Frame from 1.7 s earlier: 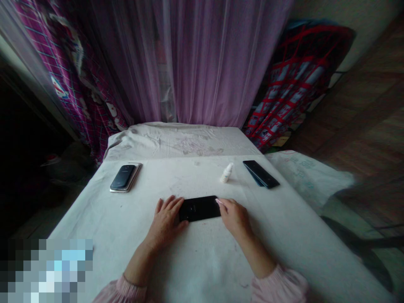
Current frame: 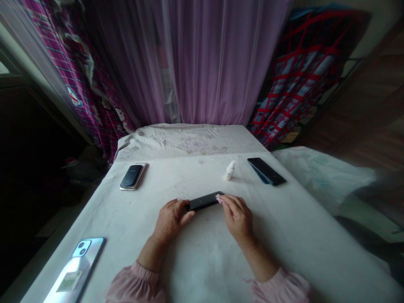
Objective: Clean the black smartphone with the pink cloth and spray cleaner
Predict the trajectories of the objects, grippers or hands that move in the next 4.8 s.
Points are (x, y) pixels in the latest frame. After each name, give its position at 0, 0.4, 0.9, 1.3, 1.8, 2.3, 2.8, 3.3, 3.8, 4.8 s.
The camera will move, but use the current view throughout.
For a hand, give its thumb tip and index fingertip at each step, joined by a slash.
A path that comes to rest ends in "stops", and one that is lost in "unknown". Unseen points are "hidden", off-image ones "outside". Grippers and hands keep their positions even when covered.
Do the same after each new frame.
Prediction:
black smartphone: (205, 201) (203, 195) (203, 191) (200, 192) (199, 195) (201, 196) (202, 196) (199, 197) (194, 200) (189, 196)
small pink cloth: (219, 199) (213, 191) (184, 195) (211, 181) (216, 187) (222, 199) (221, 196) (204, 191) (194, 191) (203, 204)
left hand: (194, 212)/(190, 204) (185, 202)/(188, 198) (184, 199)/(187, 197) (183, 199)/(186, 197) (181, 197)/(184, 198) (181, 198)/(184, 192) (182, 201)/(184, 197) (189, 204)/(192, 199) (188, 197)/(189, 192) (175, 196)/(175, 192)
right hand: (225, 202)/(217, 197) (218, 192)/(211, 188) (186, 196)/(181, 195) (214, 181)/(208, 180) (216, 180)/(212, 180) (219, 187)/(216, 190) (221, 187)/(217, 185) (212, 192)/(202, 187) (200, 191)/(191, 188) (204, 196)/(197, 197)

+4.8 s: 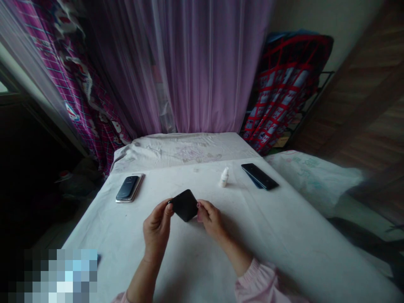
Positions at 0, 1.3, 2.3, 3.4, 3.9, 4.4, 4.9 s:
black smartphone: (185, 205) (206, 211) (197, 207) (183, 208) (186, 210) (192, 207) (198, 207)
small pink cloth: (199, 213) (220, 200) (197, 197) (199, 217) (204, 211) (207, 207) (213, 208)
left hand: (171, 206)/(171, 202) (193, 213)/(196, 210) (190, 214)/(192, 208) (178, 207)/(180, 207) (178, 208)/(179, 205) (181, 212)/(178, 202) (192, 224)/(183, 199)
right hand: (200, 205)/(193, 205) (224, 202)/(216, 200) (202, 197)/(194, 193) (196, 209)/(199, 221) (198, 213)/(196, 215) (214, 207)/(204, 204) (219, 208)/(209, 204)

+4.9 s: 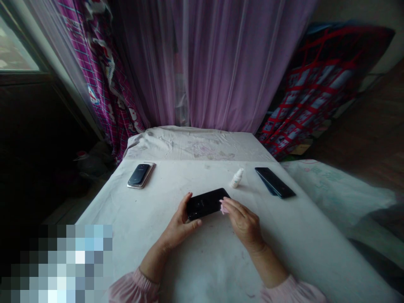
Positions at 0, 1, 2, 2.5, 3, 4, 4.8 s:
black smartphone: (208, 204) (205, 205) (210, 208) (208, 206) (208, 207) (216, 210) (214, 212)
small pink cloth: (224, 207) (221, 213) (231, 202) (226, 198) (223, 203) (205, 203) (215, 204)
left hand: (200, 220)/(192, 194) (199, 218)/(185, 190) (189, 206)/(191, 199) (189, 211)/(190, 199) (197, 217)/(192, 197) (205, 223)/(199, 197) (202, 222)/(198, 198)
right hand: (229, 208)/(220, 203) (226, 214)/(217, 208) (222, 201)/(220, 198) (218, 196)/(217, 196) (226, 203)/(220, 197) (208, 205)/(201, 203) (219, 206)/(212, 204)

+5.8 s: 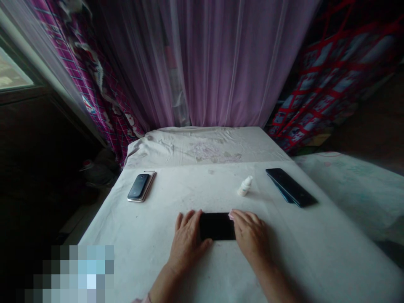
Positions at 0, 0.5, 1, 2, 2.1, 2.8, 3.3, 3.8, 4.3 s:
small pink cloth: (232, 216) (217, 215) (238, 217) (239, 220) (244, 225) (244, 228) (209, 230) (211, 216) (226, 217)
left hand: (208, 238)/(202, 211) (207, 237)/(202, 210) (207, 235)/(203, 211) (207, 234)/(203, 211) (208, 234)/(203, 211) (203, 234)/(202, 211) (200, 234)/(202, 209) stops
right hand: (236, 217)/(228, 214) (222, 216)/(214, 215) (242, 223)/(233, 218) (243, 225)/(234, 221) (247, 231)/(238, 226) (246, 234)/(236, 229) (207, 238)/(203, 238) (212, 217)/(207, 216) (228, 219)/(222, 216)

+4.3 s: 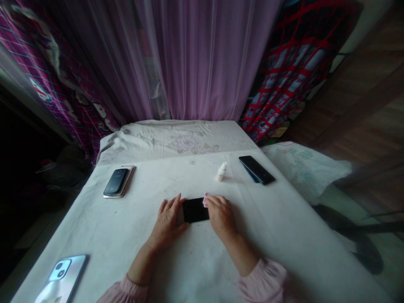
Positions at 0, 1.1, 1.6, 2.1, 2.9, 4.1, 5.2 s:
small pink cloth: (206, 201) (198, 207) (199, 200) (214, 201) (217, 198) (218, 201) (220, 205)
left hand: (183, 222)/(182, 194) (186, 218)/(183, 192) (187, 218)/(184, 191) (187, 219)/(184, 192) (188, 219)/(186, 195) (196, 219)/(192, 197) (196, 218)/(192, 198)
right hand: (207, 203)/(202, 201) (199, 211)/(192, 206) (200, 201)/(194, 199) (217, 203)/(208, 201) (220, 198)/(214, 197) (220, 201)/(213, 202) (223, 206)/(216, 204)

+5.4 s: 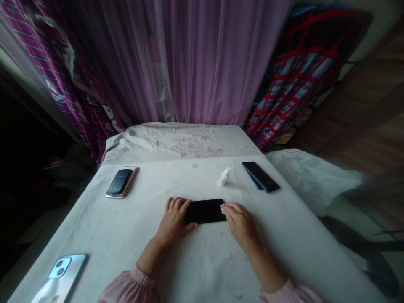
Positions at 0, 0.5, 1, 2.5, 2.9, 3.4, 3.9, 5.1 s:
black smartphone: (206, 211) (205, 211) (205, 211) (206, 212) (206, 213) (206, 212) (202, 213) (203, 204)
small pink cloth: (223, 209) (208, 204) (202, 203) (205, 215) (219, 216) (213, 211) (214, 219) (205, 196)
left hand: (196, 223)/(193, 202) (197, 223)/(194, 202) (198, 224)/(193, 202) (193, 225)/(194, 202) (193, 224)/(193, 202) (192, 224)/(193, 202) (187, 206)/(186, 199) (191, 213)/(191, 195)
right hand: (227, 209)/(219, 208) (210, 203)/(205, 203) (204, 202)/(199, 204) (206, 216)/(201, 215) (222, 217)/(214, 216) (215, 211)/(209, 211) (216, 220)/(208, 220) (207, 196)/(202, 196)

